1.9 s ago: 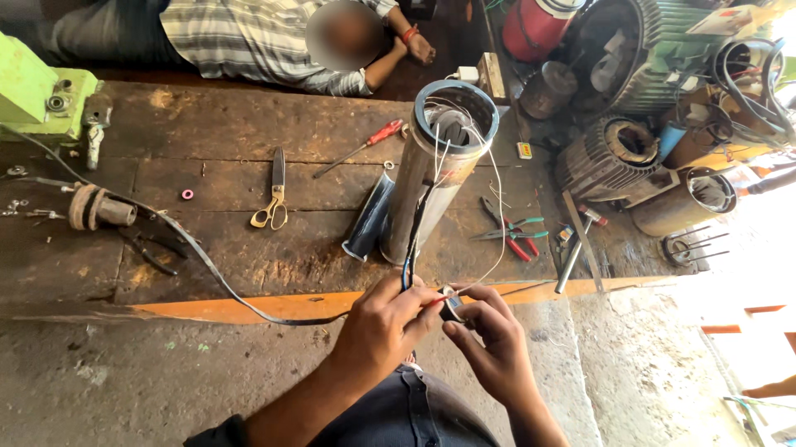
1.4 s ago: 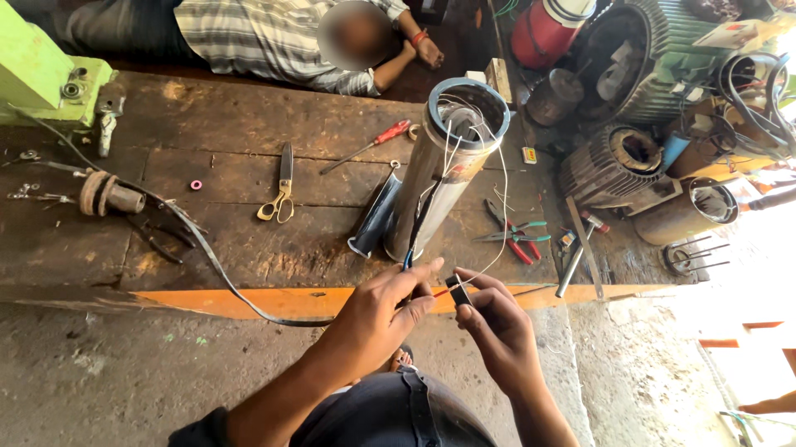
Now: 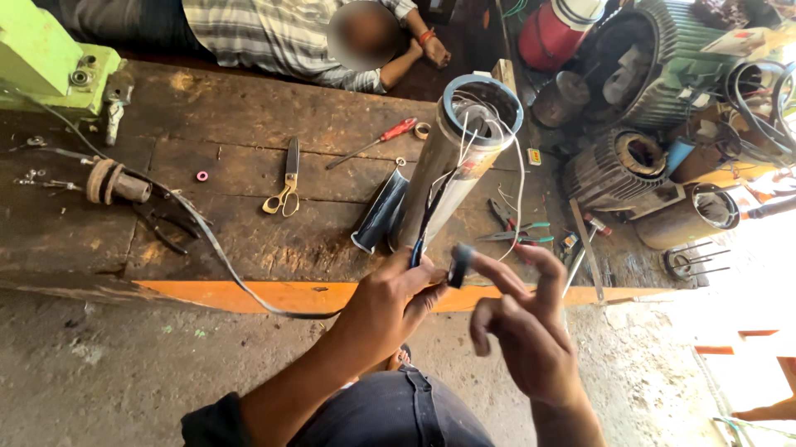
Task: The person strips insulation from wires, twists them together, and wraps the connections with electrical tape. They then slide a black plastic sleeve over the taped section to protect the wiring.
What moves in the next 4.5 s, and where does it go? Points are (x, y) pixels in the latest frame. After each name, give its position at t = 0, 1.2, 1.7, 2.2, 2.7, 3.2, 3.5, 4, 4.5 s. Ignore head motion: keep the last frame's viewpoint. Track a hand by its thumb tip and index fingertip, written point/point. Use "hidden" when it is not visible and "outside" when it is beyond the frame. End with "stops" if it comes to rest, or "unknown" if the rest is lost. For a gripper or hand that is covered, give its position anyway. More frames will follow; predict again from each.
black electrical tape roll: (459, 266) (472, 301) (463, 255) (462, 254) (479, 284) (475, 289) (470, 274) (466, 262) (469, 256)
flat black cable with wire leads: (239, 282) (248, 272) (249, 276) (252, 272) (266, 271) (272, 273) (266, 281) (259, 277) (230, 262)
left hand: (446, 292)/(439, 279) (446, 285)/(446, 274) (451, 278)/(439, 272) (450, 279)/(440, 276) (472, 278)/(458, 271) (464, 276)/(466, 270) (449, 254)/(449, 256) (432, 274)/(440, 253) (347, 269)/(346, 264)
right hand: (508, 309)/(518, 265) (499, 303)/(520, 292) (469, 291)/(483, 288) (498, 290)/(514, 265) (469, 298)/(478, 274) (470, 295)/(466, 278) (475, 349)/(459, 356) (463, 272)/(460, 258) (458, 324)/(462, 310)

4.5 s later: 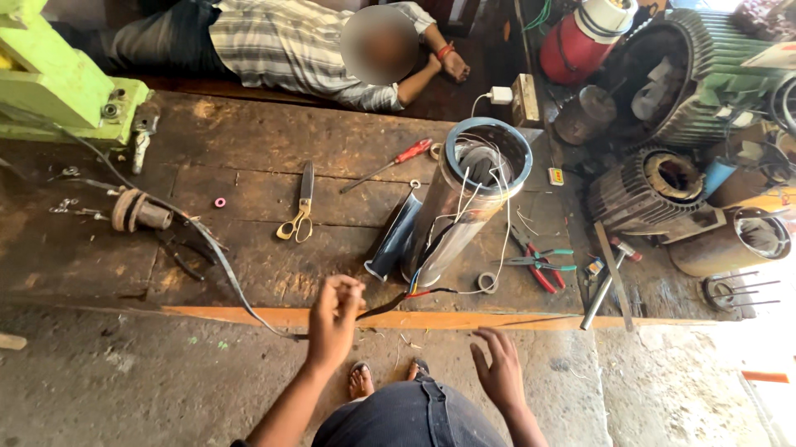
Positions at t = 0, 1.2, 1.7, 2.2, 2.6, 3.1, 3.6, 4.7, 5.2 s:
brass-handled scissors: (303, 209) (303, 197) (353, 272) (374, 296) (432, 356) (472, 379) (387, 348) (370, 283) (398, 322)
rolled black rubber sheet: (392, 237) (392, 237) (392, 237) (392, 237) (385, 243) (362, 242) (333, 218) (387, 226) (388, 213)
left hand: (357, 291)/(356, 285) (313, 221)/(305, 204) (347, 270)/(363, 273) (373, 301)/(382, 293) (374, 292)/(391, 257) (352, 249)/(351, 247) (323, 205)/(313, 185) (358, 195)/(360, 198) (391, 258)/(388, 237)
right hand: (473, 346)/(478, 332) (440, 357)/(439, 350) (387, 308)/(373, 305) (388, 338)/(383, 336) (448, 392)/(457, 396) (486, 424)/(492, 431) (393, 399)/(406, 388) (382, 297)/(374, 327) (408, 344)/(399, 354)

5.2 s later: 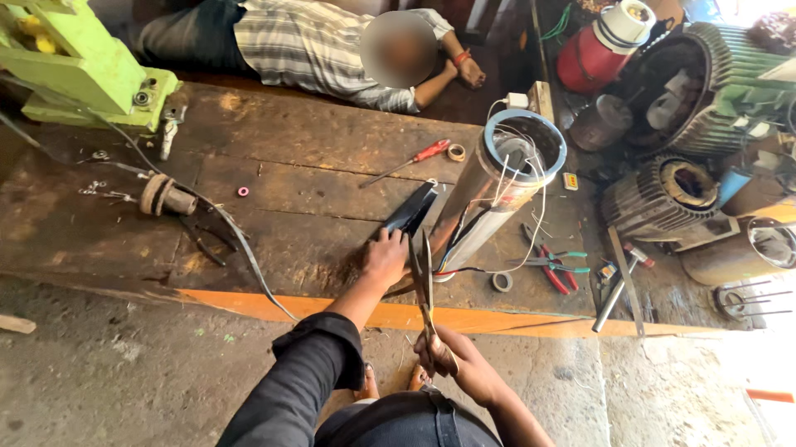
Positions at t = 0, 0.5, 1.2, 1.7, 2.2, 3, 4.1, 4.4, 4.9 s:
brass-handled scissors: (427, 313) (421, 324) (415, 291) (408, 286) (407, 272) (401, 319) (376, 256) (361, 229) (535, 324)
rolled black rubber sheet: (409, 214) (397, 198) (398, 178) (404, 185) (401, 190) (389, 231) (402, 218) (362, 221) (362, 221)
narrow black rubber strip: hidden hidden hidden hidden hidden hidden (353, 186) (332, 239) (304, 311)
left hand: (407, 261)/(405, 240) (378, 195)/(384, 197) (401, 225)/(399, 194) (403, 225)/(402, 177) (404, 216)/(400, 211) (362, 183)/(356, 180) (351, 201)/(348, 197) (324, 162)/(320, 161) (307, 311)/(311, 307)
right hand: (432, 338)/(421, 350) (429, 359)/(421, 369) (413, 333)/(425, 338) (420, 320)/(418, 325) (406, 309)/(409, 320) (432, 351)/(412, 358) (424, 266)/(393, 296) (367, 230)/(367, 257) (545, 352)/(540, 363)

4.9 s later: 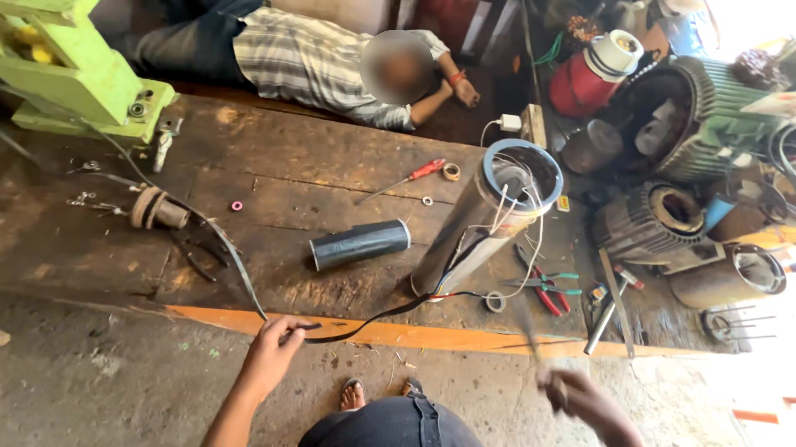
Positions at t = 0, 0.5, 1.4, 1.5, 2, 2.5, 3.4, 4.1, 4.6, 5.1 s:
brass-handled scissors: (535, 350) (537, 270) stops
narrow black rubber strip: (302, 328) (350, 331) (487, 338) (484, 338) (485, 338) (479, 345) (498, 353) (471, 357) (513, 331) (517, 368)
left hand: (305, 329)/(309, 325) (427, 351)/(445, 344) (487, 341)/(482, 342) (484, 341)/(482, 341) (481, 343)/(480, 338) (472, 357)/(473, 339) (495, 365)/(492, 345) (466, 369)/(469, 354) (456, 300)/(469, 263) (443, 339)/(452, 325)
right hand: (542, 378)/(538, 389) (522, 303)/(517, 297) (492, 349)/(499, 338) (488, 350)/(493, 338) (489, 351)/(491, 337) (489, 355)/(491, 343) (498, 359)/(494, 353) (484, 376)/(489, 351) (532, 322)/(528, 318) (528, 343)/(520, 340)

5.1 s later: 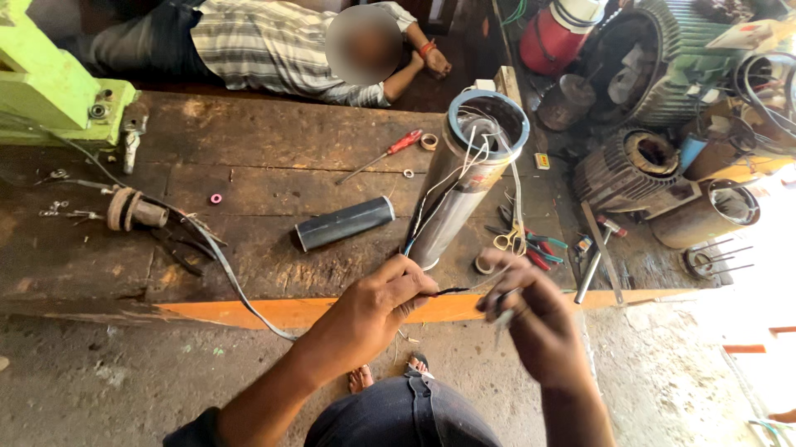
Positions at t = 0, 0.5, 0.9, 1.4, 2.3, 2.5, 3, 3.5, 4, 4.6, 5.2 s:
flat black cable with wire leads: (241, 297) (235, 303) (234, 300) (231, 306) (237, 304) (238, 302) (243, 297) (236, 307) (234, 305) (230, 309) (235, 304)
narrow black rubber strip: (500, 323) (448, 317) (444, 320) (440, 335) (434, 260) (445, 334) (454, 280) (447, 346) (485, 301) (468, 338) (465, 281)
left hand: (425, 304)/(433, 289) (437, 299)/(438, 273) (436, 298)/(436, 285) (421, 322)/(433, 304) (438, 312)/(440, 294) (423, 317)/(437, 299) (431, 320)/(443, 294) (444, 319)/(441, 300) (442, 322)/(447, 301) (451, 318)/(447, 299) (445, 321)/(449, 298)
right hand: (508, 297)/(501, 296) (449, 296)/(443, 285) (448, 303)/(442, 295) (446, 302)/(446, 313) (460, 269)/(455, 256) (463, 307)/(457, 296) (464, 270)/(458, 255) (469, 300)/(467, 282) (468, 283)/(464, 266) (471, 294)/(471, 274) (467, 269)/(460, 260)

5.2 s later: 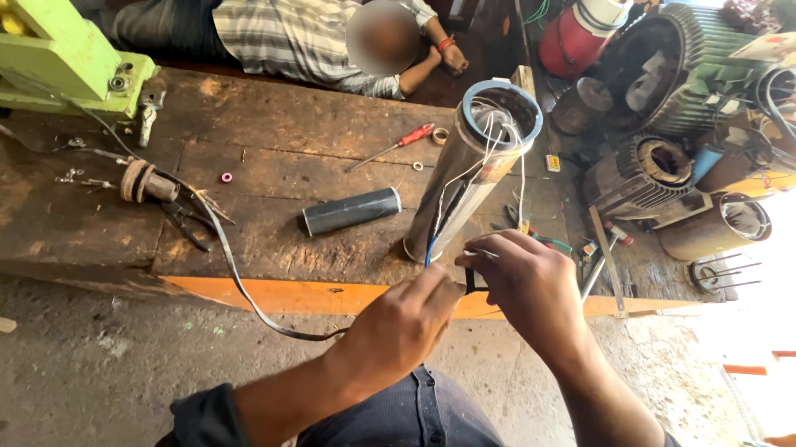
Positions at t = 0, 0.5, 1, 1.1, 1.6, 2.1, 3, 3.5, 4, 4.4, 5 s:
narrow black rubber strip: (470, 276) (467, 320) (469, 279) (457, 272) (461, 268) (483, 332) (467, 337) (462, 271) (460, 324) (471, 263) (457, 306)
left hand: (448, 315)/(453, 292) (456, 318)/(453, 298) (448, 313)/(448, 295) (446, 308)/(445, 289) (460, 301)/(454, 285) (451, 309)/(456, 289) (453, 309)/(458, 293) (453, 304)/(452, 284) (455, 313)/(457, 292) (446, 311)/(448, 288) (452, 307)/(447, 283)
right hand: (473, 264)/(467, 255) (478, 296)/(481, 278) (478, 271)/(472, 261) (464, 262)/(458, 250) (483, 266)/(483, 245) (465, 298)/(468, 293) (467, 302)/(468, 314) (467, 248)/(463, 240) (469, 308)/(469, 310) (481, 261)/(478, 250) (478, 288)/(475, 269)

